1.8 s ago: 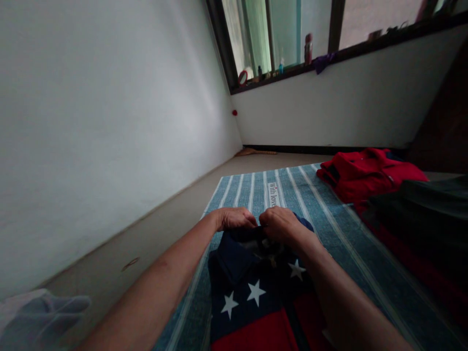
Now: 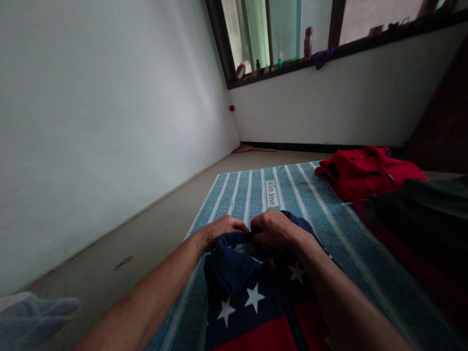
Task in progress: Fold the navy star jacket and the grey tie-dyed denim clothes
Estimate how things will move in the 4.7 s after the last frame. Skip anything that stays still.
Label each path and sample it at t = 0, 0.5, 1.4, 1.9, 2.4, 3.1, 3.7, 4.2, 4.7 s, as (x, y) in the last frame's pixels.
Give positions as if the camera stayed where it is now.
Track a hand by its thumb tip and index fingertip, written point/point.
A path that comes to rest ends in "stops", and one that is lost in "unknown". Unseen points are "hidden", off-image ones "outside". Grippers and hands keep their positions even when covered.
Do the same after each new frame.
left hand: (250, 238)/(248, 239) (242, 243)/(245, 242) (253, 241)/(258, 240) (253, 243)/(254, 239) (263, 235)/(263, 235) (264, 233)/(266, 233) (276, 228)/(272, 229) (283, 228)/(281, 226) (281, 223)/(278, 223)
right hand: (255, 237)/(254, 237) (254, 235)/(255, 234) (258, 230)/(260, 226) (268, 226)/(270, 224) (271, 221)/(270, 222) (282, 214)/(277, 214) (280, 216)/(278, 212) (282, 212)/(281, 213) (277, 194)/(279, 212)

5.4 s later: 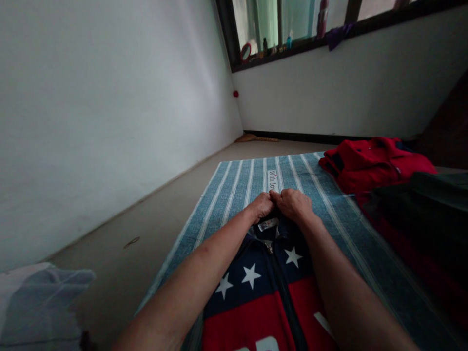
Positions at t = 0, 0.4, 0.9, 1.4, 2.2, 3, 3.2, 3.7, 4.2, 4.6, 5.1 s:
navy and red star jacket: (274, 302) (276, 302) (277, 301) (281, 309) (284, 307) (284, 305) (285, 307) (287, 310) (279, 304) (277, 296) (282, 286)
left hand: (282, 210)/(282, 209) (282, 208)/(283, 209) (278, 212)/(284, 209) (278, 214)/(280, 214) (268, 227)/(266, 230) (240, 225)/(239, 228) (242, 222)/(234, 231) (234, 222)/(235, 229) (236, 240)/(230, 225) (244, 257)/(234, 233) (280, 287)/(272, 250)
right hand: (272, 192)/(281, 201) (277, 191)/(282, 204) (276, 197)/(283, 202) (279, 201)/(284, 205) (280, 203)/(286, 207) (277, 200)/(286, 204) (258, 209)/(266, 205) (248, 255)/(250, 254) (260, 257)/(259, 235) (284, 264)/(280, 244) (316, 232)/(317, 243)

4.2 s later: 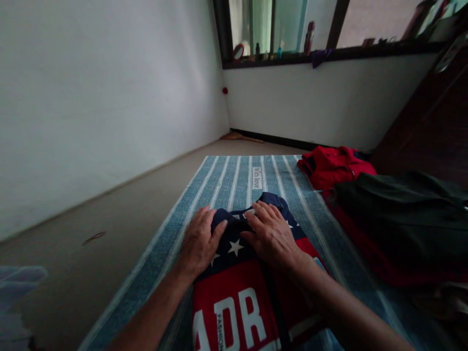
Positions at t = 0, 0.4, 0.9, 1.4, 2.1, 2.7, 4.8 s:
navy and red star jacket: (257, 270) (256, 264) (260, 259) (264, 267) (264, 268) stops
left hand: (223, 222)/(217, 211) (229, 236)/(221, 217) (258, 258)/(254, 230) (264, 262)/(256, 234) (251, 274)/(238, 244) (251, 274)/(238, 245) (259, 286)/(242, 249)
right hand: (243, 234)/(244, 217) (263, 238)/(261, 223) (290, 218)/(290, 227) (284, 224)/(285, 213) (267, 241)/(279, 221) (267, 239)/(280, 220) unknown

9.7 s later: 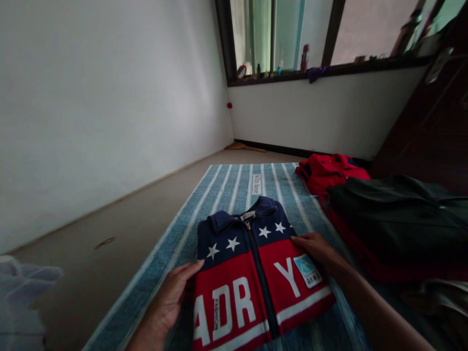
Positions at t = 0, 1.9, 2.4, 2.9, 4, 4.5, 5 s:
navy and red star jacket: (256, 265) (339, 142) (330, 158) (334, 159) stops
left hand: (210, 264)/(207, 269) (305, 138)/(303, 138) (310, 152)/(306, 155) (310, 154)/(308, 157) (280, 201)/(282, 200) unknown

